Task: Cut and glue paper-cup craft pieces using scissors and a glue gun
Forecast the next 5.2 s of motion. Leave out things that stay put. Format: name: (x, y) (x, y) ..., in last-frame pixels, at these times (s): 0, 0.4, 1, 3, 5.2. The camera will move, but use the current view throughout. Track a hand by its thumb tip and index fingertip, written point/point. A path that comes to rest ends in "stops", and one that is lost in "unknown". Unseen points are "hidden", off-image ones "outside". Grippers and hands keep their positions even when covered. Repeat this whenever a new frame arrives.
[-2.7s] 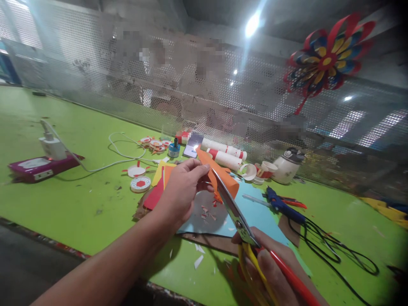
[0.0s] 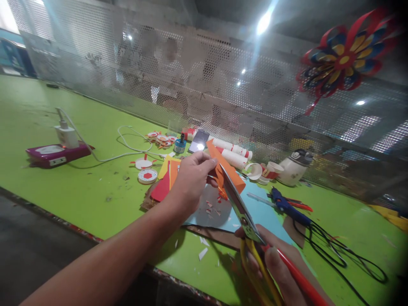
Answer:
orange paper sheet: (227, 171) (227, 168) (230, 163) (232, 167) (232, 169)
left hand: (221, 161)/(217, 166) (227, 168)/(224, 165) (233, 171)/(230, 161) (225, 178)/(228, 164) (226, 178)/(229, 166)
right hand: (267, 243)/(238, 241) (266, 239)/(242, 242) (264, 239)/(241, 232) (271, 242)/(242, 241) (269, 240)/(242, 244)

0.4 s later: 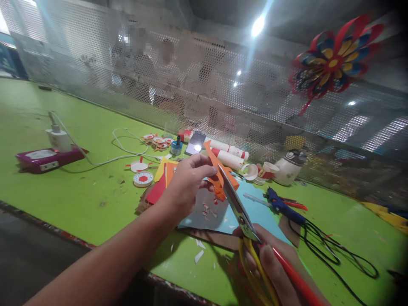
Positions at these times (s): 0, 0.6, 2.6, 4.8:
left hand: (221, 171)/(218, 167) (227, 174)/(224, 163) (219, 180)/(222, 166) (220, 181)/(223, 169)
right hand: (258, 240)/(237, 244) (257, 240)/(235, 234) (263, 244)/(237, 243) (261, 242)/(237, 246)

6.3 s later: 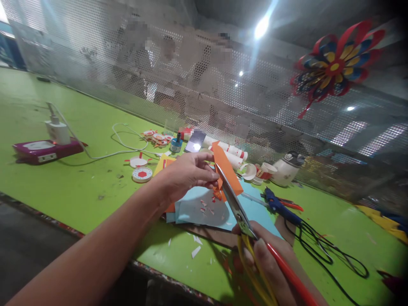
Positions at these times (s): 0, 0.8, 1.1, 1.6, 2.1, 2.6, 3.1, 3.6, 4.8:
orange paper sheet: (227, 170) (222, 173) (223, 173) (223, 172) (223, 172) (225, 175) (224, 175) (226, 178) (232, 178)
left hand: (220, 178)/(222, 164) (214, 160)/(213, 166) (213, 161)/(215, 167) (212, 160)/(215, 166) (211, 159)/(212, 164) (214, 161)/(217, 167) (210, 159)/(211, 163) (212, 159)/(216, 166) (220, 166)/(216, 167)
right hand: (252, 235)/(236, 245) (243, 243)/(233, 246) (246, 241)/(233, 243) (244, 238)/(238, 247) (243, 240)/(234, 244) (245, 238)/(233, 241) (240, 240)/(230, 243) (244, 238)/(229, 241) (245, 234)/(232, 238)

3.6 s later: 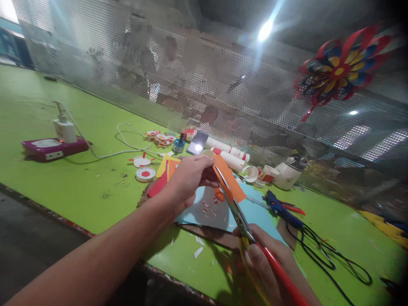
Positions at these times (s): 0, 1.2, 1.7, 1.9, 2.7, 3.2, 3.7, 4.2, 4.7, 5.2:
scissors with red and yellow handles: (246, 232) (253, 226) (249, 223) (252, 225) (251, 226) (255, 225) (257, 226) (259, 228) (260, 228) (253, 216)
orange paper sheet: (229, 179) (235, 180) (234, 180) (237, 182) (236, 185) (238, 187) (241, 187) (232, 178) (198, 206) (198, 206)
left hand: (215, 160)/(220, 167) (224, 167)/(220, 168) (225, 166)/(220, 170) (227, 169)/(222, 173) (228, 169)/(223, 173) (229, 172)/(223, 177) (228, 175)/(223, 178) (226, 175)/(223, 179) (225, 177)/(223, 180) (227, 173)/(223, 176)
right hand: (247, 240)/(231, 243) (248, 236)/(234, 239) (248, 235)/(234, 238) (251, 235)/(237, 235) (251, 235)/(235, 236) (256, 235)/(240, 235) (253, 238)/(240, 233) (259, 241)/(242, 233) (256, 237)/(244, 234) (240, 212)/(244, 208)

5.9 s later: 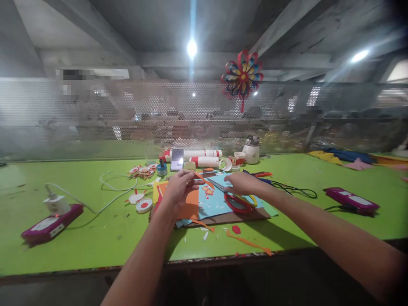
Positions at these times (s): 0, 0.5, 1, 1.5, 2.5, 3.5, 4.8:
narrow orange paper strip: (203, 178) (200, 175) (206, 177) (208, 178) (213, 187) (218, 187) (215, 200)
left hand: (196, 173)/(193, 174) (190, 172)/(188, 172) (196, 175)/(194, 176) (197, 176)/(195, 176) (218, 190)/(212, 192) (220, 202)/(216, 202) (222, 194)/(215, 196)
right hand: (222, 185)/(221, 181) (212, 174)/(211, 177) (211, 181)/(212, 181) (215, 182)/(214, 184) (215, 186)/(216, 188) (221, 172)/(221, 176) (214, 183)/(216, 187)

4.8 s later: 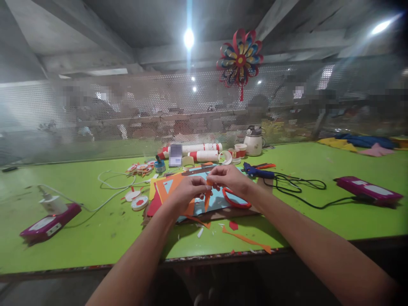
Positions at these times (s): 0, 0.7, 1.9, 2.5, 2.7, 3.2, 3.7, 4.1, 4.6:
orange paper sheet: (188, 207) (188, 207) (185, 183) (196, 196) (191, 199) (195, 173) (236, 158) (198, 245) (177, 219)
left hand: (215, 189)/(208, 191) (213, 184)/(209, 190) (200, 214)/(210, 206) (181, 186)/(180, 189) (167, 179)/(161, 183) (158, 205)/(158, 201) (174, 220)/(182, 216) (179, 195)/(179, 200) (179, 192)/(183, 196)
right hand: (206, 177)/(210, 181) (214, 160)/(213, 176) (203, 186)/(206, 191) (209, 189)/(199, 175) (209, 204)/(199, 196) (204, 176)/(205, 174) (243, 164)/(237, 163) (237, 257)/(218, 245) (206, 233)/(204, 236)

